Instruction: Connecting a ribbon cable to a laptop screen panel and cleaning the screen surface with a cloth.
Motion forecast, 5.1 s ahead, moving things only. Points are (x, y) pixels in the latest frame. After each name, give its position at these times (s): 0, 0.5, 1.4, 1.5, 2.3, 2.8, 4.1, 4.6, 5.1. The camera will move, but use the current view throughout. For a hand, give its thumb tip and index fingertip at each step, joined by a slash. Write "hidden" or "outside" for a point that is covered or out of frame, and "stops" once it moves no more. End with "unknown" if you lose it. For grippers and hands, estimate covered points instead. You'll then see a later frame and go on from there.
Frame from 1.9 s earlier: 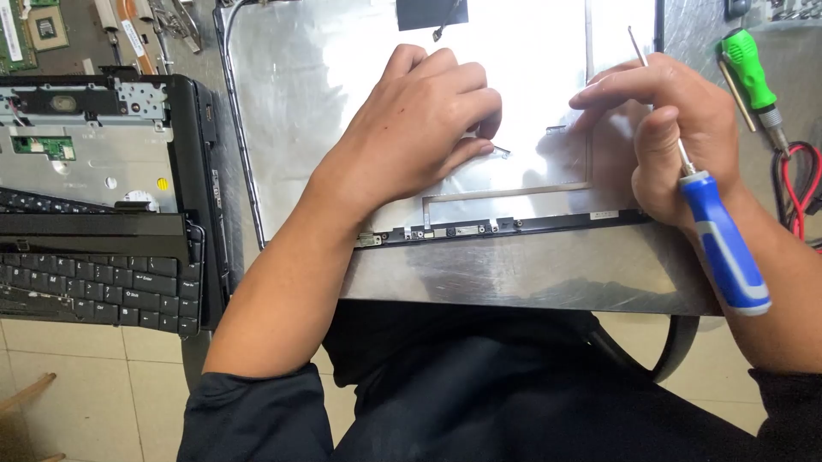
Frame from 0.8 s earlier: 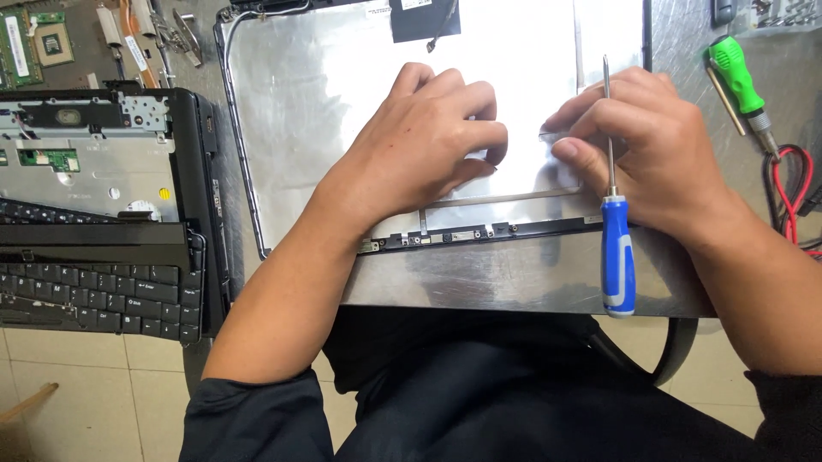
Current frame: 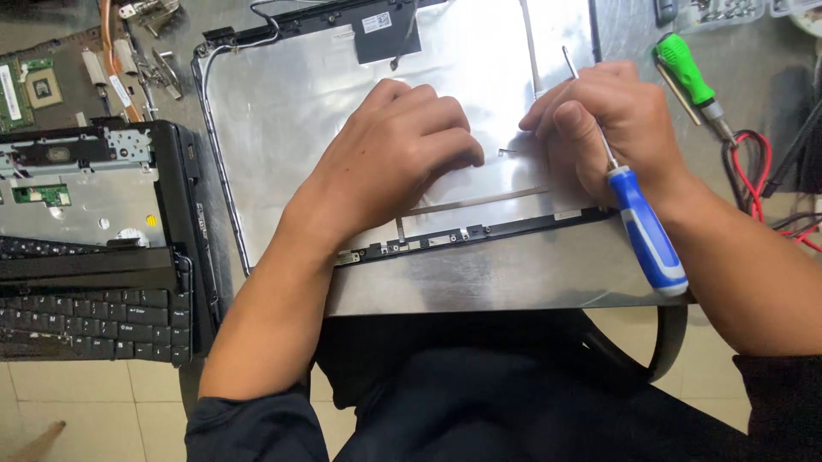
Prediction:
blue-handled screwdriver: (623, 184) (634, 169) (640, 175) (638, 171) (626, 160) (615, 179) (612, 164) (663, 162) (692, 227)
left hand: (459, 147)/(469, 157) (495, 144)/(505, 162) (421, 93)/(435, 101) (357, 80)/(373, 90) (89, 42)/(78, 25) (161, 18)/(158, 9) (380, 264)/(370, 245) (394, 248)/(381, 236) (402, 245)/(388, 234)
right hand: (559, 105)/(539, 142) (575, 85)/(542, 122) (583, 85)/(541, 116) (585, 94)/(551, 116) (576, 87)/(544, 114) (546, 110)/(530, 139) (555, 88)/(556, 97) (644, 80)/(642, 46) (695, 158)/(702, 129)

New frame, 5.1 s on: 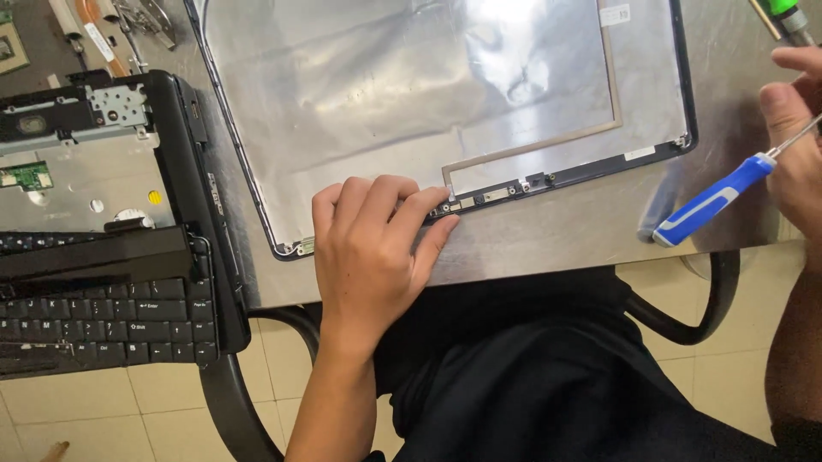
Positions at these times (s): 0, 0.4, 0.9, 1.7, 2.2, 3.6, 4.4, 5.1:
blue-handled screwdriver: (755, 168) (710, 142) (706, 148) stops
left hand: (453, 207)/(438, 195) (450, 213)/(437, 209) (449, 219)/(435, 211) (447, 229)/(424, 215) (444, 222)/(423, 213) (458, 210)/(438, 203) (445, 210)/(433, 207) (455, 211)/(432, 207)
right hand: (764, 87)/(773, 53) (737, 82)/(741, 81) (704, 90)/(695, 64) (491, 215)/(502, 184) (492, 197)/(498, 185) (478, 208)/(497, 186) (485, 189)/(489, 175) (486, 200)/(498, 193)

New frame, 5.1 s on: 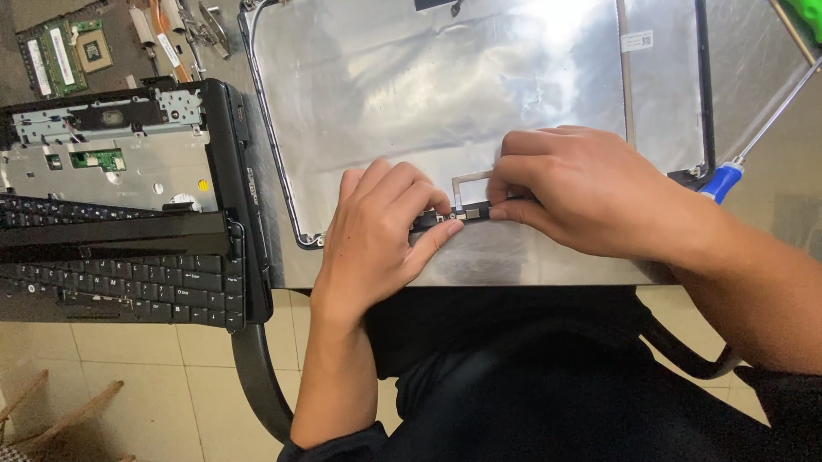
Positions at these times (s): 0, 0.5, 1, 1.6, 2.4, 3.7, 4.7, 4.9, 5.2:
thin webcam circuit board: (477, 212) (476, 211) (484, 207) (477, 209) (471, 211) (474, 212) (482, 216) (475, 212) (483, 188)
left hand: (460, 220)/(439, 215) (466, 229)/(433, 219) (465, 218)/(436, 219) (463, 214)/(438, 214) (457, 213)/(439, 217) (464, 216)/(449, 212) (459, 213)/(448, 214) (460, 214)/(444, 214) (451, 193)/(441, 191)
right hand: (494, 211)/(507, 205) (491, 201)/(500, 191) (503, 217)/(497, 194) (499, 206)/(503, 198) (485, 221)/(490, 202) (485, 226)/(489, 205) (488, 229)/(490, 213) (487, 220)/(488, 203) (502, 194)/(513, 174)

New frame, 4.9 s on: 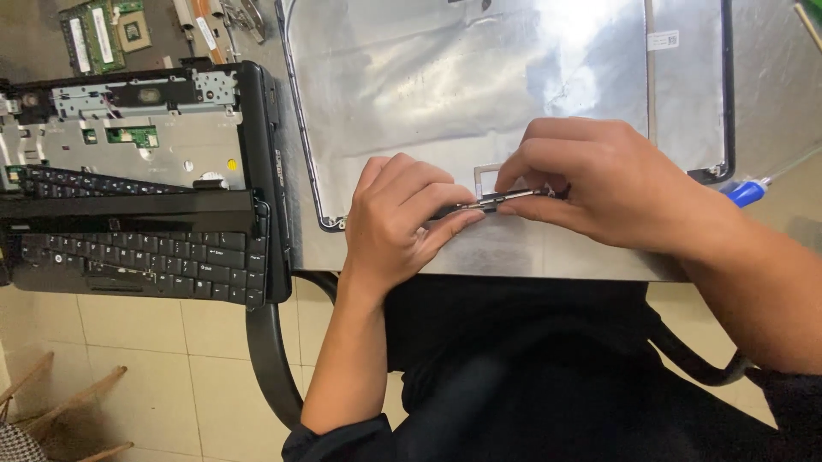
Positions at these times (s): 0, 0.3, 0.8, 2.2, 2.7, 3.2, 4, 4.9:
thin webcam circuit board: (495, 199) (506, 172) (642, 9) (609, 24) (599, 34) stops
left hand: (480, 200)/(465, 200) (475, 176)/(466, 173) (614, 16)/(595, 4) (581, 23)/(561, 8) (577, 11)/(547, 23) (575, 29)/(549, 40) stops
right hand: (505, 208)/(507, 191) (524, 180)/(536, 161) outside (661, 21)/(653, 30) (632, 46)/(642, 27) (649, 38)/(653, 18) (645, 44)/(679, 24) (648, 45)/(671, 23)

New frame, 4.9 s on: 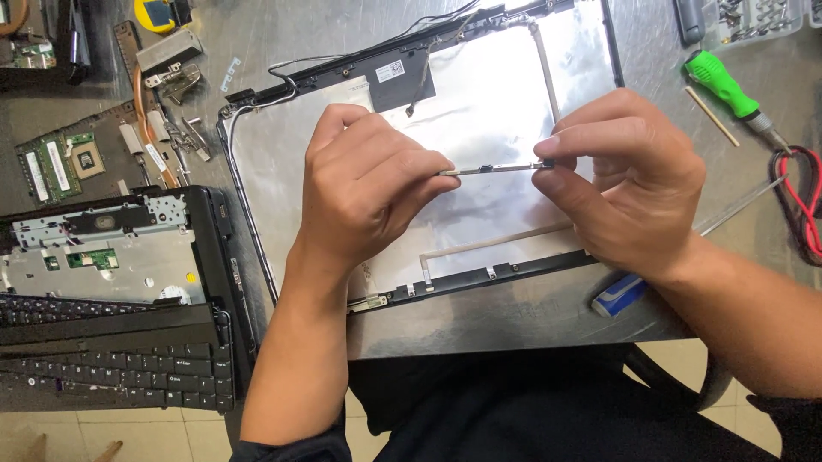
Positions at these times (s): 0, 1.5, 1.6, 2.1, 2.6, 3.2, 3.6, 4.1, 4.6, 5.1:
thin webcam circuit board: (489, 168) (490, 168) (489, 168) (491, 169) (503, 183) (492, 193) (489, 192) (487, 196) (489, 184) (499, 177)
left hand: (458, 172)/(441, 172) (460, 173)/(440, 174) (459, 174)/(441, 173) (461, 175)/(444, 174) (474, 182)/(453, 176) (482, 190)/(459, 192) (478, 192)/(456, 192) (475, 187)/(458, 188) (494, 213)/(473, 166) (492, 208)/(478, 138)
right hand: (536, 166)/(550, 149) (536, 166)/(554, 146) (538, 166)/(557, 147) (547, 167)/(551, 144) (509, 189)/(515, 167) (490, 203)/(498, 185) (493, 196)/(501, 183) (489, 205)/(489, 189) (495, 204)/(507, 188) (500, 198)/(505, 133)

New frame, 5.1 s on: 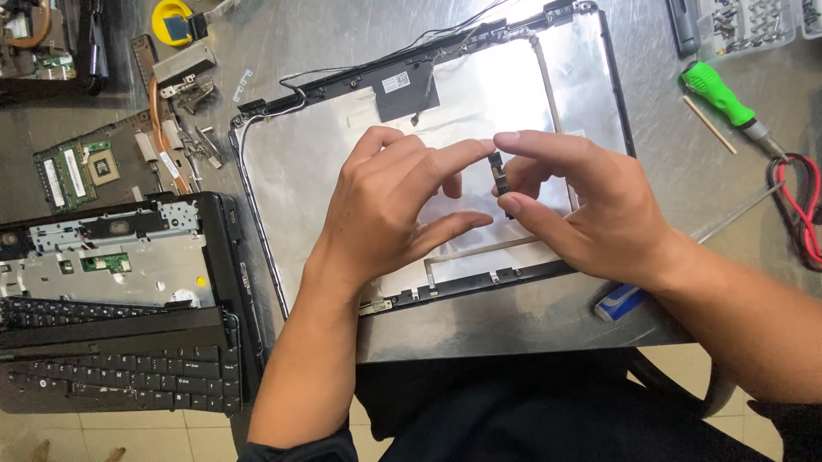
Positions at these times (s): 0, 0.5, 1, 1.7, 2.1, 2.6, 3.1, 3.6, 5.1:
thin webcam circuit board: (501, 182) (495, 186) (489, 177) (485, 182) (487, 177) (487, 180) (488, 179) (489, 197) (486, 192)
left hand: (495, 213)/(481, 145) (485, 198)/(472, 185) (475, 183)/(459, 170) (474, 193)/(451, 181) (465, 176)/(457, 171) (471, 183)/(454, 181) (471, 178)/(455, 178) (478, 187)/(457, 181) (467, 205)/(456, 215)
right hand: (503, 203)/(507, 140) (520, 190)/(560, 164) (518, 187)/(537, 162) (520, 175)/(517, 162) (515, 179)/(528, 166) (517, 177)/(527, 168) (522, 178)/(534, 162) (518, 222)/(532, 205) (523, 167)/(531, 174)

